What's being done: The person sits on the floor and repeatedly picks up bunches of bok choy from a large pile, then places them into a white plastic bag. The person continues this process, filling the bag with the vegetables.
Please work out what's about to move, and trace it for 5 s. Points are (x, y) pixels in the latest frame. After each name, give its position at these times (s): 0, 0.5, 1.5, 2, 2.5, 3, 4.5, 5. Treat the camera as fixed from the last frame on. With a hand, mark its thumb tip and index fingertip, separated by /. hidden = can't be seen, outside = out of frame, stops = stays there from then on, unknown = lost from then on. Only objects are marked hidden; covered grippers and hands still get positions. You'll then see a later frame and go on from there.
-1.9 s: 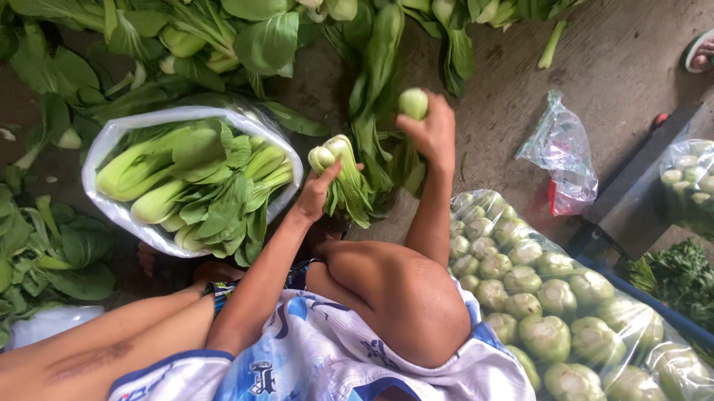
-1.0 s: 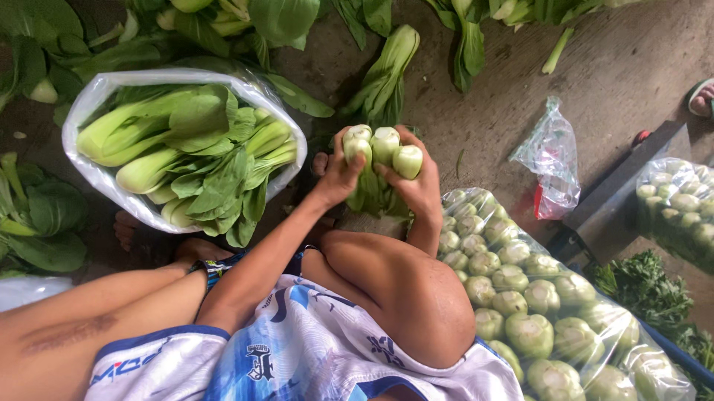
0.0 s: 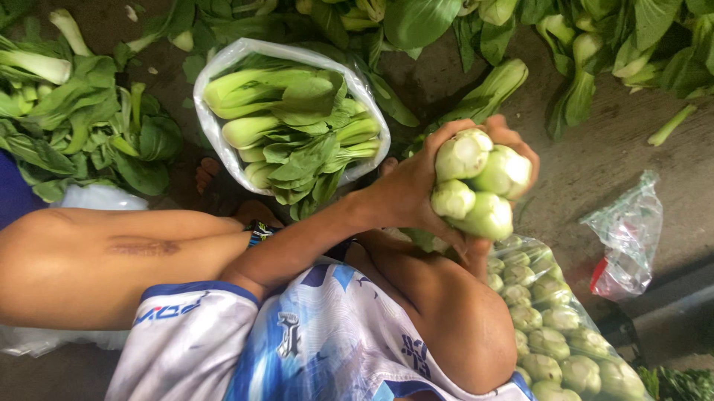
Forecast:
white plastic bag of bok choy: (292, 120) (326, 162) (301, 130) (301, 120) (312, 123) (384, 118) (392, 114) (392, 114)
bunch of bok choy: (477, 187) (321, 100) (291, 121) (290, 112) (398, 92) stops
bunch of bok choy: (482, 98) (482, 98) (482, 98) (482, 98) (482, 98) (482, 98) (434, 180) (433, 172)
left hand: (462, 248)/(461, 122) (305, 164)/(284, 19) (324, 126)/(308, 63) (318, 110)/(307, 50) (255, 71)/(244, 60) (330, 50)/(327, 40) (441, 189)/(454, 142) (449, 183)/(450, 151)
right hand: (476, 210)/(494, 134) (356, 99)/(356, 63) (335, 66)/(353, 64) (333, 61)/(350, 59) (392, 99)/(393, 89) (435, 119)/(456, 92) unknown

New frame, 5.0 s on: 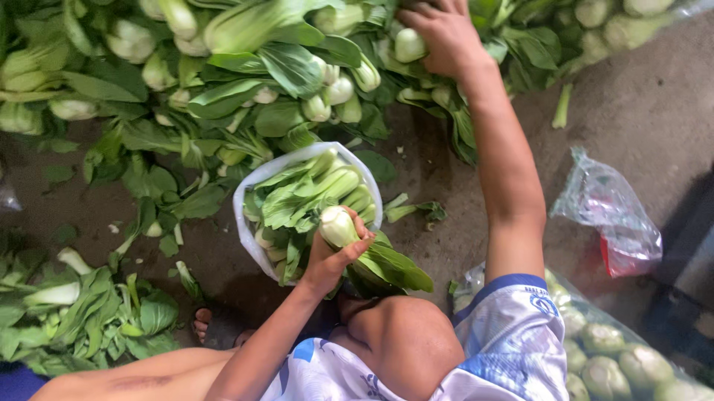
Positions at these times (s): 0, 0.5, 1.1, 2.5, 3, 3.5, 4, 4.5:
bunch of bok choy: (355, 239) (359, 242) (367, 250) (403, 244) (389, 241) (405, 226) (423, 230) (419, 245)
left hand: (363, 245)/(356, 219) (368, 247)/(362, 221) (379, 259)/(371, 232) (419, 280)/(401, 214) (403, 275)/(391, 214) (408, 268)/(384, 202) (396, 278)/(376, 199) (400, 305)/(388, 204)
right hand: (426, 52)/(403, 16) (424, 39)/(413, 19) (435, 101)/(417, 79) (450, 291)/(421, 219) (432, 79)/(444, 28) (425, 242)/(445, 185) (430, 266)/(467, 189) (411, 300)/(445, 204)

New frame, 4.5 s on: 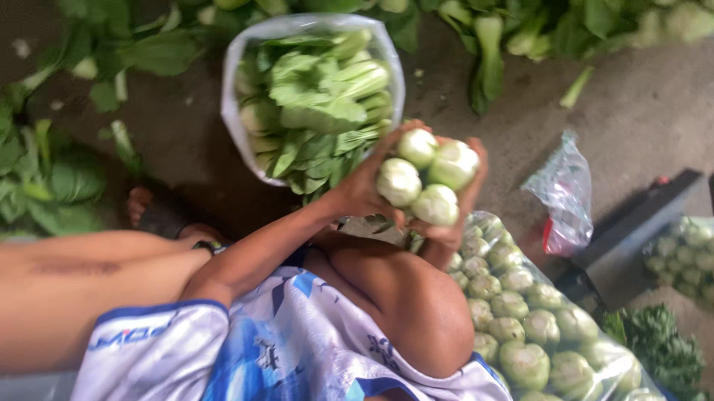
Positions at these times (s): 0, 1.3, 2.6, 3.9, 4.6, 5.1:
white plastic bag of bok choy: (312, 100) (327, 74) (309, 88) (311, 113) (307, 110) (305, 124)
bunch of bok choy: (427, 178) (355, 151) (317, 105) (285, 71) (292, 89) (296, 75)
left hand: (401, 231)/(415, 124) (257, 130)/(261, 132) (212, 34)/(231, 42) (222, 42)/(233, 60) (212, 70)/(209, 64) (282, 198)/(269, 186)
right hand: (416, 228)/(475, 142) (363, 176)/(338, 95) (336, 138)/(284, 26) (276, 135)/(245, 17) (258, 123)/(231, 58) (394, 128)/(394, 120)

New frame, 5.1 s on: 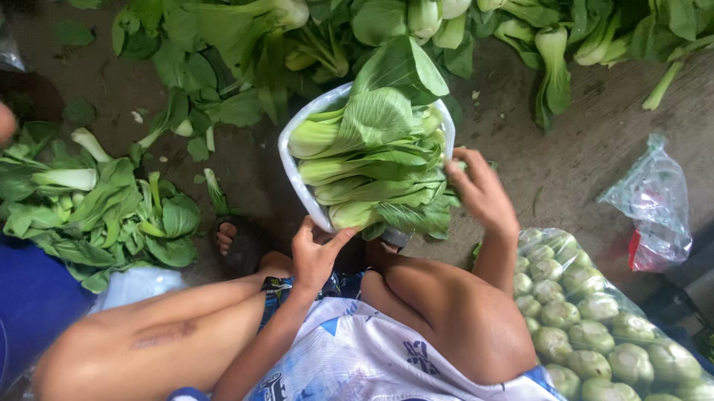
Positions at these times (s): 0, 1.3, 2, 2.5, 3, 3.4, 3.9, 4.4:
white plastic bag of bok choy: (368, 159) (369, 166) (384, 153) (372, 158) (276, 205) stops
bunch of bok choy: (254, 25) (254, 25) (254, 25) (254, 25) (254, 25) (254, 25) (270, 36) (289, 25)
left hand: (350, 231)/(337, 219) (407, 210)/(425, 186) (348, 137)/(332, 95) (318, 184)/(320, 188) (229, 247)/(237, 255) (184, 132)/(164, 125) (275, 58)/(270, 3) (317, 55)/(302, 8)
right hand: (457, 158)/(456, 149) (446, 181)/(444, 192) (461, 77)/(442, 76) (436, 98)/(427, 87) (346, 157)/(344, 155) (339, 76)/(349, 68) (397, 112)/(404, 105) (416, 7)/outside

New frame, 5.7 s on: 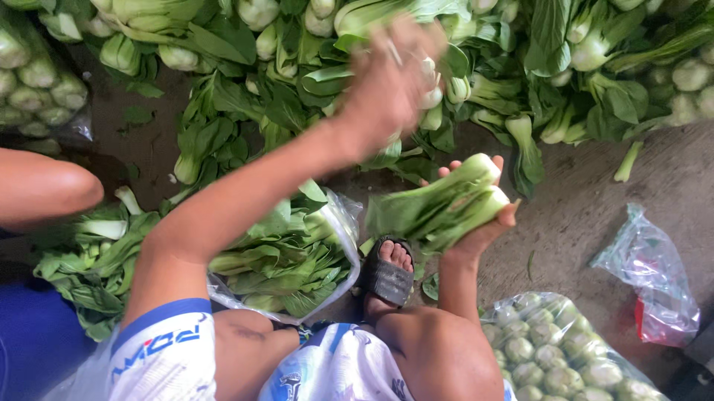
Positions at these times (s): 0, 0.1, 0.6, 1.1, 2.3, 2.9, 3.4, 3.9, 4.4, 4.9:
white plastic bag of bok choy: (284, 254) (284, 254) (284, 254) (284, 254) (284, 254) (284, 254) (284, 254) (261, 243) (282, 257) (278, 255)
bunch of bok choy: (452, 204) (456, 206) (482, 222) (494, 231) (492, 257) (473, 240) (482, 247) (342, 271) (309, 276) (310, 278)
left hand: (430, 93)/(420, 49) (394, 36)/(382, 4) (361, 114)/(370, 70) (460, 252)/(430, 205) (437, 178)/(427, 156) (465, 283)/(475, 195) (472, 305)/(479, 206) (341, 305)/(330, 225) (322, 292)/(313, 242) (327, 292)/(321, 241)
right hand: (516, 210)/(492, 157) (523, 212)/(496, 161) (525, 238)/(536, 180) (449, 248)/(537, 202) (492, 271)/(524, 222) (487, 280)/(509, 223) (546, 280)/(520, 215) (370, 234)/(367, 212) (347, 263)/(357, 269) (357, 254)/(367, 256)

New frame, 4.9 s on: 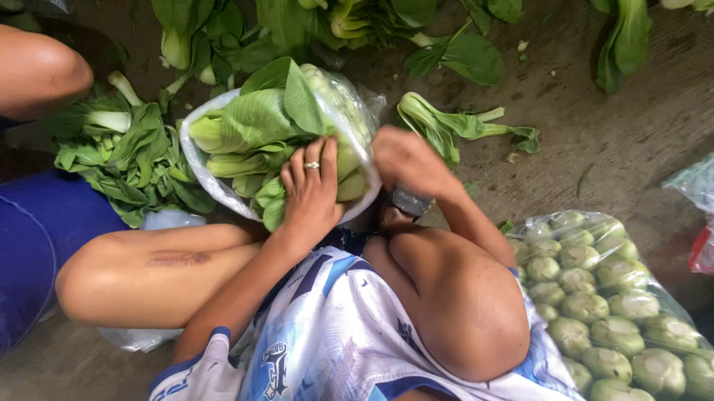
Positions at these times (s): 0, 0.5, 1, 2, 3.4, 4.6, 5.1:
bunch of bok choy: (430, 120) (431, 137) (424, 154) (441, 145) (442, 134) (491, 156) (315, 204)
left hand: (339, 194)/(329, 137) (453, 215)/(418, 160) (455, 153)/(439, 142) (460, 165)/(457, 129) (459, 152)/(445, 99) (512, 217)/(473, 100) (385, 245)/(303, 102)
right hand: (372, 154)/(385, 156) (428, 140)/(442, 107) outside outside (530, 95)/(635, 19) (520, 209)/(573, 118) (505, 124)/(482, 58)

